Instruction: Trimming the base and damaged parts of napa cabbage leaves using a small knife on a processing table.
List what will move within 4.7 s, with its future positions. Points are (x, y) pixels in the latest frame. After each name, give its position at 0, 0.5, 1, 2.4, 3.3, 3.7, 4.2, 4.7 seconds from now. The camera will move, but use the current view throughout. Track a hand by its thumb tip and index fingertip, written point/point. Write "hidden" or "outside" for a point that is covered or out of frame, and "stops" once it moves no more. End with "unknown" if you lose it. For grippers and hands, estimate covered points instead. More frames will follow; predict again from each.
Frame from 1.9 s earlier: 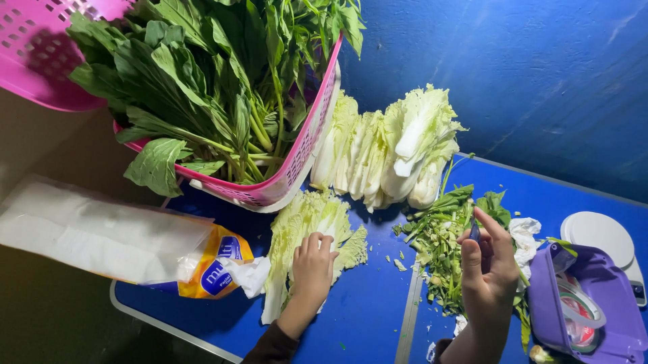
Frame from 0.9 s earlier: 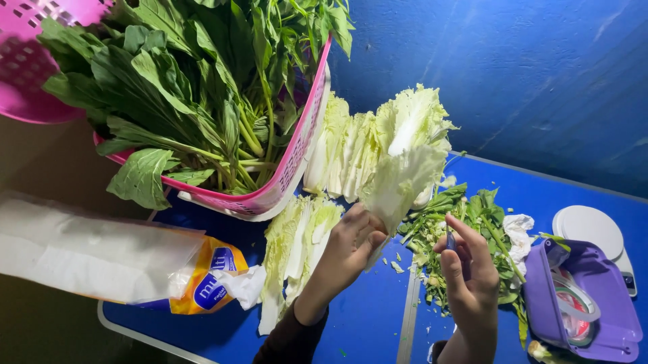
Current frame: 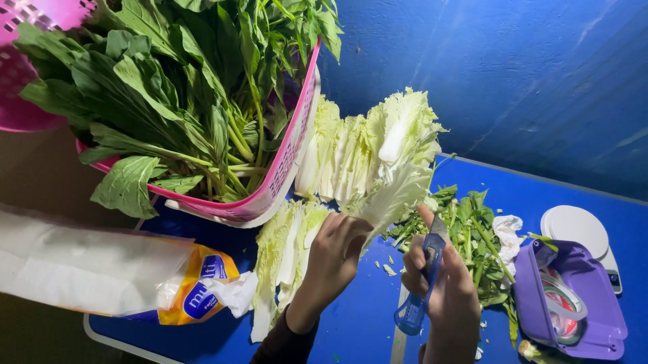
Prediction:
blue utility knife: (427, 268) (436, 254) (434, 246) (415, 255) (409, 259) (411, 239) (442, 217) (430, 251)
large napa cabbage leaf: (390, 202) (394, 209) (387, 206) (375, 209) (379, 201) (384, 203) (382, 203) (383, 220)
left hand: (363, 236)/(370, 231) (367, 234)/(372, 232) (360, 233)/(364, 231) (342, 228)/(348, 223) (355, 232)/(358, 224) (357, 233)/(360, 229) (357, 238)/(365, 228) (324, 242)/(359, 229)
right hand: (447, 245)/(420, 205) (457, 237)/(455, 201) (445, 236)/(451, 201) (428, 230)/(409, 230) (412, 245)/(419, 205) (412, 236)/(415, 207) (436, 218)/(465, 192) (437, 238)/(442, 199)

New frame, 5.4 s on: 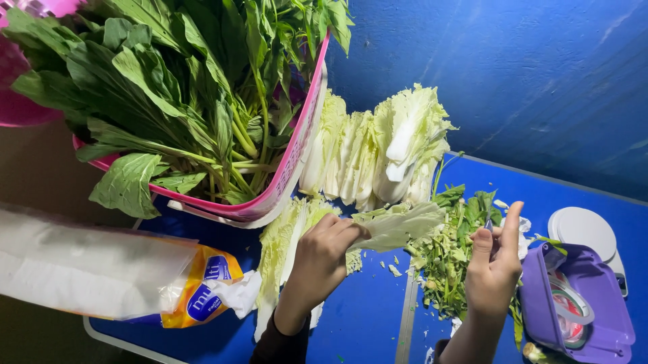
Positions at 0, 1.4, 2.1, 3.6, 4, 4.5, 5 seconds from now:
blue utility knife: (488, 227) (458, 222) (420, 265) (418, 244) (418, 236) (444, 259) (402, 236)
large napa cabbage leaf: (395, 226) (393, 240) (380, 239) (388, 260) (388, 250) (378, 232) (377, 234)
left hand: (330, 249)/(367, 237) (327, 252)/(358, 246) (320, 249)/(349, 244) (364, 265)/(354, 270) (367, 260)/(358, 262) (324, 244)/(349, 240) (347, 234)/(354, 240)
right hand: (485, 228)/(522, 206) (453, 233)/(468, 206) (413, 271)/(426, 218) (431, 250)/(409, 255) (428, 243)/(410, 228) (453, 260)/(446, 212) (404, 239)/(391, 216)

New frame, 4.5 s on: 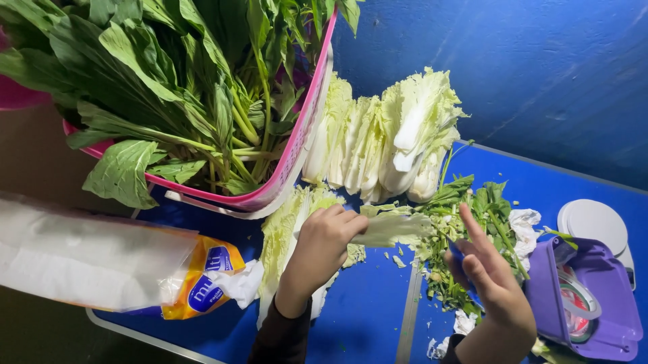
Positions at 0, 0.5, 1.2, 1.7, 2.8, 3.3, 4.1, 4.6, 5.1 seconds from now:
blue utility knife: (459, 258) (414, 232) (476, 237) (420, 237) (455, 228) (415, 256) (507, 221) (420, 239) (402, 250)
large napa cabbage leaf: (388, 226) (387, 229) (392, 225) (389, 233) (383, 182) (399, 197) (340, 170) (338, 171) (345, 183)
left hand: (331, 238)/(357, 235) (355, 228)/(363, 235) (343, 237)/(367, 237) (341, 244)/(367, 243) (371, 222)/(365, 210) (381, 224)/(373, 220) (351, 208)/(346, 178) (361, 212)/(345, 174) (364, 217)/(351, 174)
right hand: (469, 260)/(461, 208) (416, 236)/(402, 211) (477, 240)/(493, 201) (422, 242)/(417, 205) (454, 233)/(466, 215) (419, 246)/(421, 205) (504, 225)/(512, 215) (422, 242)/(416, 205) (398, 260)/(406, 245)

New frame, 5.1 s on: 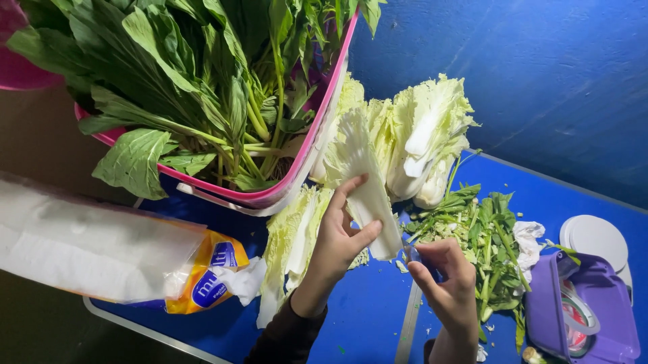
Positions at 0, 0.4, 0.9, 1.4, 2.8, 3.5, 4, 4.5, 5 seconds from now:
blue utility knife: (413, 255) (417, 262) (406, 264) (416, 251) (438, 245) (442, 250) (443, 250) (433, 257) (433, 251)
large napa cabbage leaf: (362, 185) (367, 189) (365, 203) (372, 198) (379, 205) (385, 205) (386, 205) (384, 207) (371, 201)
left hand: (380, 221)/(369, 176) (384, 221)/(371, 176) (379, 216)/(371, 195) (391, 222)/(367, 185) (402, 231)/(386, 196) (409, 237)/(398, 197) (411, 239)/(402, 199) (403, 235)/(391, 194) (391, 227)/(376, 188)
right hand: (410, 265)/(417, 250) (413, 274)/(421, 256) (392, 272)/(411, 257) (407, 259)/(425, 248) (429, 257)/(445, 248) (433, 262)/(447, 227) (434, 266)/(448, 234) (412, 263)/(440, 238) (419, 259)/(427, 229)

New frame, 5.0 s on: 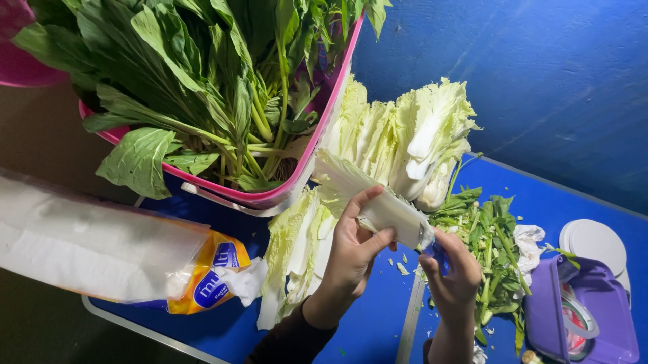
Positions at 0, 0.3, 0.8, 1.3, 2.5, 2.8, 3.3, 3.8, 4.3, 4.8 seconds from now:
blue utility knife: (436, 253) (438, 251) (438, 249) (454, 237) (437, 256) (439, 255) (460, 242) (479, 238) (488, 249) (437, 250)
large napa cabbage leaf: (375, 202) (375, 202) (374, 203) (402, 216) (382, 202) (386, 203) (382, 200) (394, 193) (434, 225) (417, 205)
left hand: (395, 229)/(380, 189) (399, 232)/(385, 191) (395, 231)/(384, 190) (418, 257)/(418, 212) (400, 233)/(395, 192) (404, 239)/(402, 197) (402, 238)/(397, 196) (392, 244)/(413, 219) (418, 262)/(415, 259) (400, 239)/(401, 229)
right hand: (422, 261)/(430, 232) (426, 258)/(434, 229) (423, 255)/(436, 228) (450, 253)/(459, 223) (442, 270)/(440, 227) (440, 272)/(445, 228) (455, 255)/(464, 228) (476, 245)/(480, 230) (493, 243)/(514, 211) (406, 250)/(412, 226)

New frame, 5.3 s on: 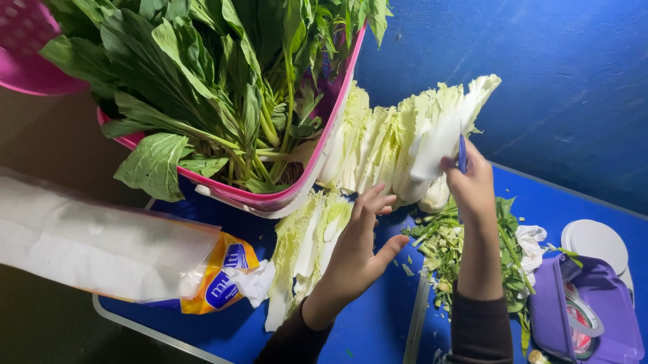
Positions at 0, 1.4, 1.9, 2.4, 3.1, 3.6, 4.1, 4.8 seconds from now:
blue utility knife: (462, 154) (382, 218) (395, 265) (395, 296) (392, 312) (397, 311) (403, 286) (411, 282)
small napa cabbage leaf: hidden hidden hidden hidden (337, 223) (339, 214) (389, 267) (383, 266)
left hand: (407, 239)/(396, 201) (426, 271)/(430, 241) (414, 322)/(410, 296) (331, 283)/(318, 259) (337, 256)/(342, 232) (331, 228)/(339, 224) (376, 287)/(382, 281) (379, 275)/(374, 274)
right hand: (446, 159)/(443, 131) (369, 233)/(373, 205) (390, 291)/(403, 264) (389, 299)/(391, 274) (387, 314)/(382, 293) (393, 314)/(392, 291) (385, 279)/(396, 278) (401, 273)/(403, 261)

